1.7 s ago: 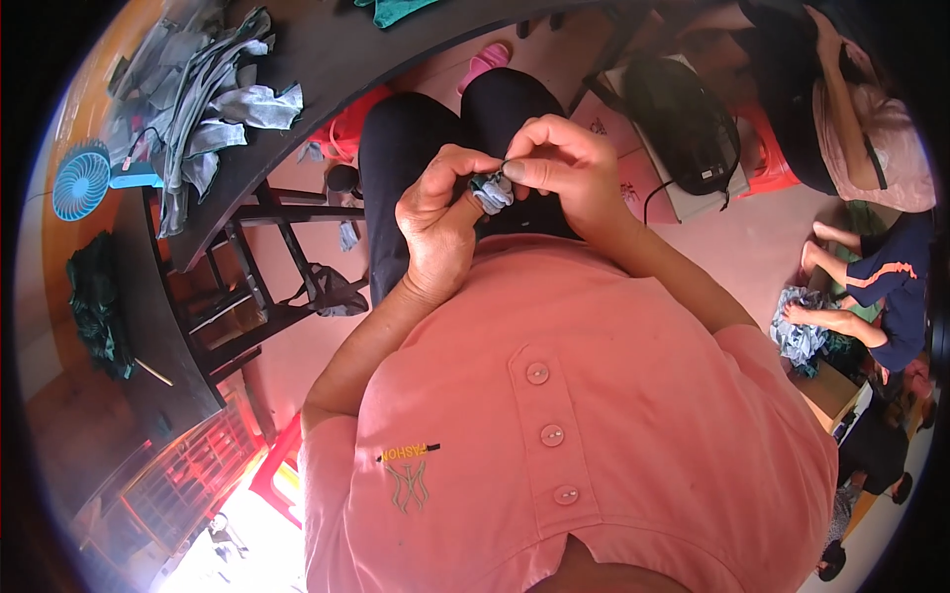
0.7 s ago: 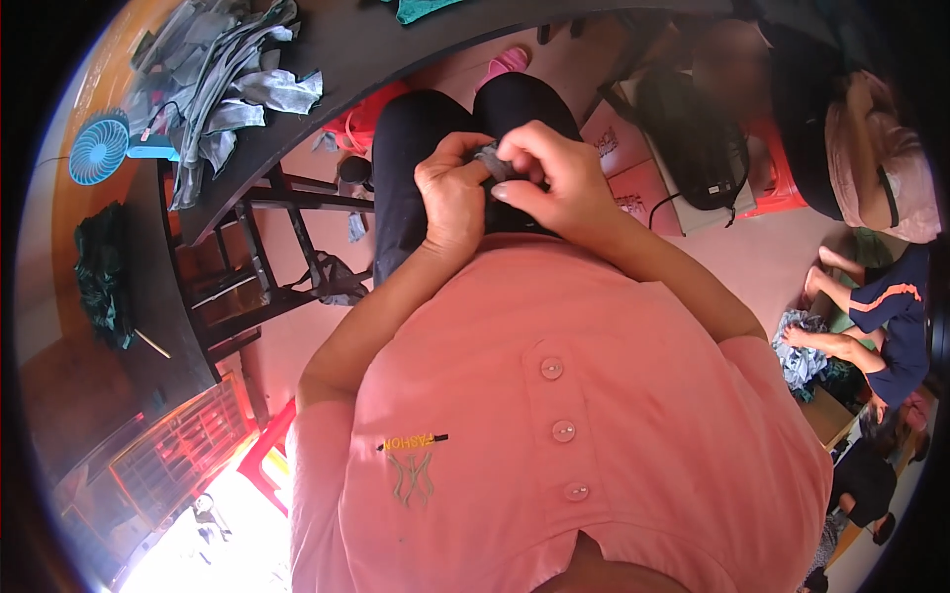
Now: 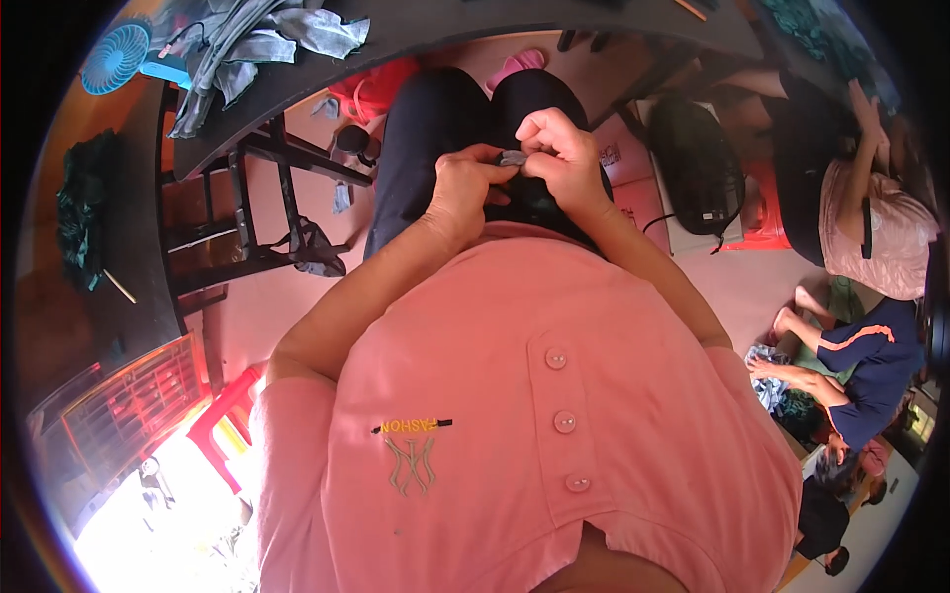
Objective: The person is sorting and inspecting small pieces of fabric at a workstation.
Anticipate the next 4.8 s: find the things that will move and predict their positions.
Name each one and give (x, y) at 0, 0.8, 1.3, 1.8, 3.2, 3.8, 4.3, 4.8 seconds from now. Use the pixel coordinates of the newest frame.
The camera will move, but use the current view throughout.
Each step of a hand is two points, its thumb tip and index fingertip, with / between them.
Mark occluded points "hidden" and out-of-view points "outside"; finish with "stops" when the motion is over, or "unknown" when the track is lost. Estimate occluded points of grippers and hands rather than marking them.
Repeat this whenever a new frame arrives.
green fabric strip with gray reverse: (512, 159) (558, 186) (532, 187) (550, 152) (505, 152) (499, 142) (506, 147) (524, 170)
left hand: (513, 166)/(518, 162) (546, 197)/(551, 197) (533, 191)/(539, 200) (543, 187)/(544, 216) (471, 148)/(520, 206) (474, 138)/(512, 199) (470, 126)/(530, 180) (501, 145)/(528, 191)
right hand: (531, 156)/(526, 135) (529, 137)/(535, 130) (492, 131)/(504, 122) (461, 120)/(470, 120) (513, 155)/(494, 135) (518, 146)/(515, 126) (539, 151)/(540, 142) (553, 184)/(568, 172)

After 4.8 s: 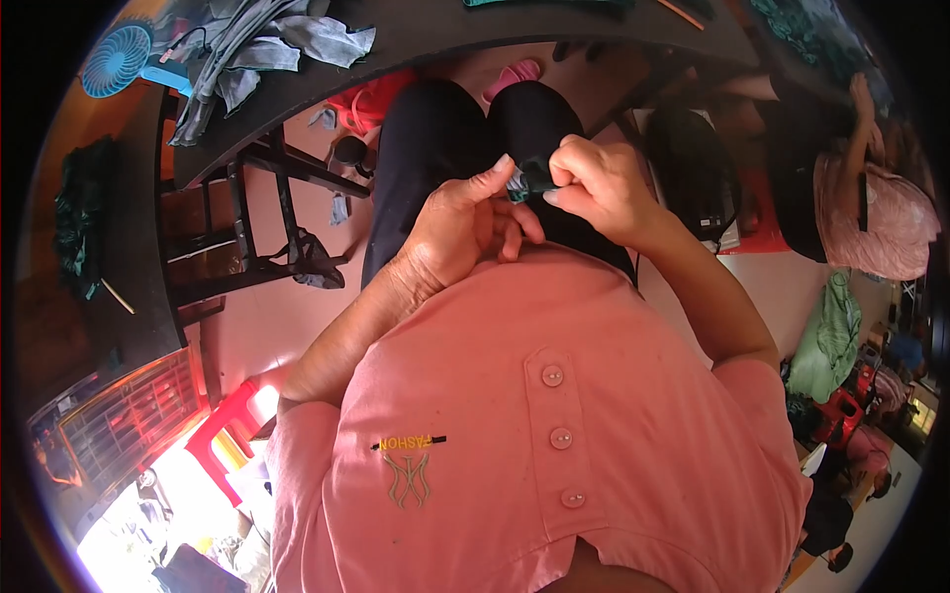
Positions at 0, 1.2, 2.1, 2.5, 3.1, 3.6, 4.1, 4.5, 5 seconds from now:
green fabric strip with gray reverse: (527, 181) (590, 145) (525, 180) (529, 193) (576, 178) (570, 166) (592, 169) (600, 167) (562, 169)
left hand: (504, 156)/(531, 201) (624, 238)/(701, 166) (447, 159)/(461, 159) (442, 190)/(459, 187) (542, 164)/(560, 144) (555, 155)/(557, 151) (579, 169)/(581, 170) (525, 193)/(539, 192) (505, 152)/(516, 139)
right hand: (555, 194)/(570, 182) (625, 157)/(634, 144) (598, 195)/(597, 181) (607, 192)/(608, 175) (585, 177)/(591, 140) (589, 167)/(595, 140) (614, 135)/(609, 126) (662, 142)/(664, 129) (629, 197)/(635, 190)

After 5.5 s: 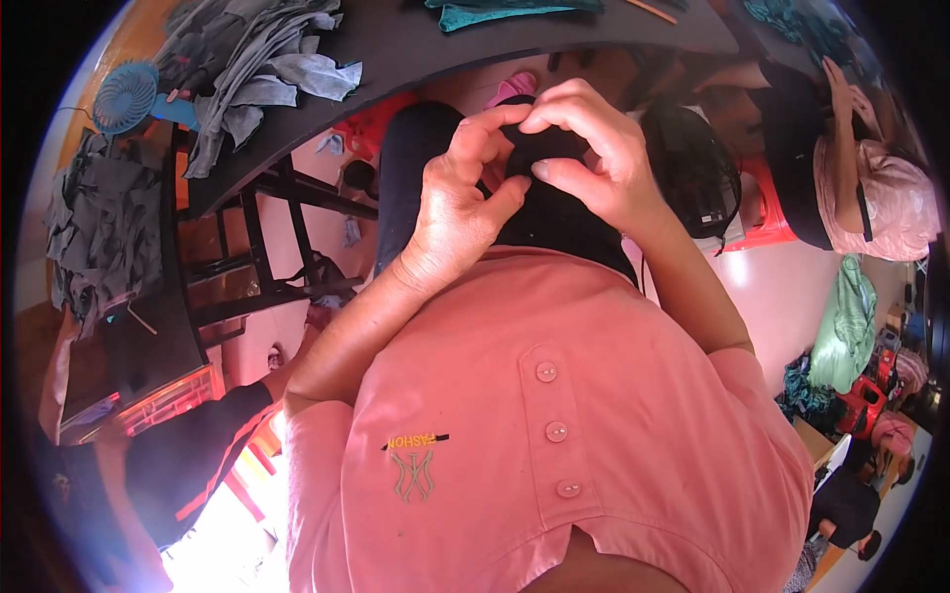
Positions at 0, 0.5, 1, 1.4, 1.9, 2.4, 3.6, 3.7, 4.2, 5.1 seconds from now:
green fabric strip with gray reverse: (537, 151) (524, 161) (520, 165) (527, 171) (522, 169) (499, 164) (499, 156) (504, 165) (529, 160) outside
left hand: (519, 186)/(518, 115) (517, 185)/(509, 105) (501, 178)/(520, 148) (504, 168)/(516, 146) (490, 163)/(510, 137) (461, 152)/(476, 143) (471, 147)/(512, 85) (481, 163)/(515, 130) (448, 165)/(453, 161) (249, 27)/(247, 26)
right hand: (545, 163)/(542, 134) (536, 170)/(546, 154) (536, 177)/(546, 163) (535, 180)/(540, 164) (530, 191)/(538, 176) (519, 197)/(524, 188) (525, 175)/(535, 168) (530, 178)/(535, 170) (588, 162)/(586, 163) (423, 12)/outside

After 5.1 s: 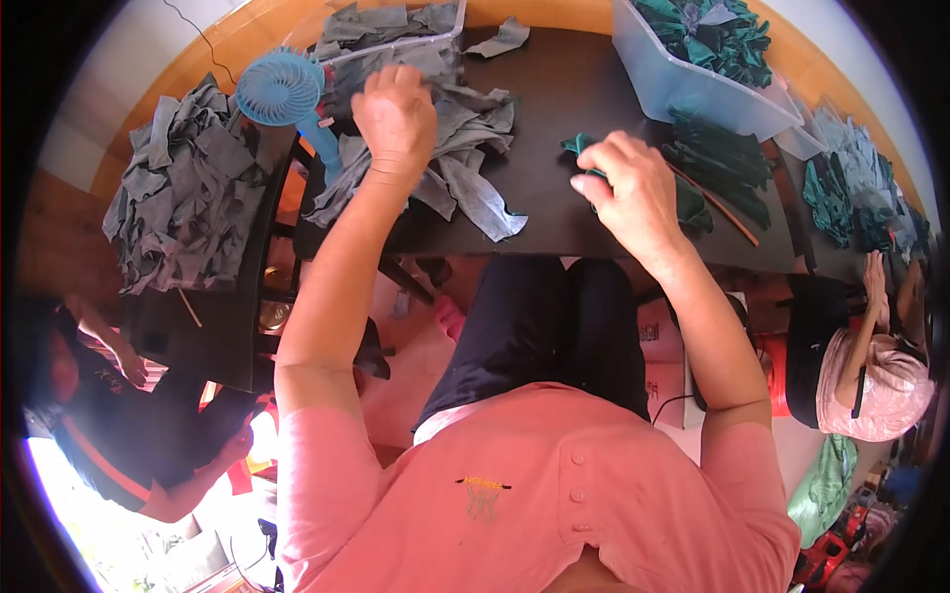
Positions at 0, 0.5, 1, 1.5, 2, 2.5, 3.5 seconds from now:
gray fabric strip: (442, 116) (468, 165) (563, 293) (593, 328) (594, 337) (595, 344) (599, 326)
left hand: (418, 91)/(416, 88) (477, 192)/(489, 184) (540, 313)/(547, 306) (588, 337)/(581, 340) (593, 366)/(582, 355) (594, 358)/(585, 355) (588, 340)/(581, 335)
right hand: (582, 178)/(591, 170) (556, 185)/(540, 193) (588, 314)/(573, 286) (604, 340)/(604, 320) (600, 352)/(597, 332) (608, 348)/(618, 331) (603, 336)/(611, 316)

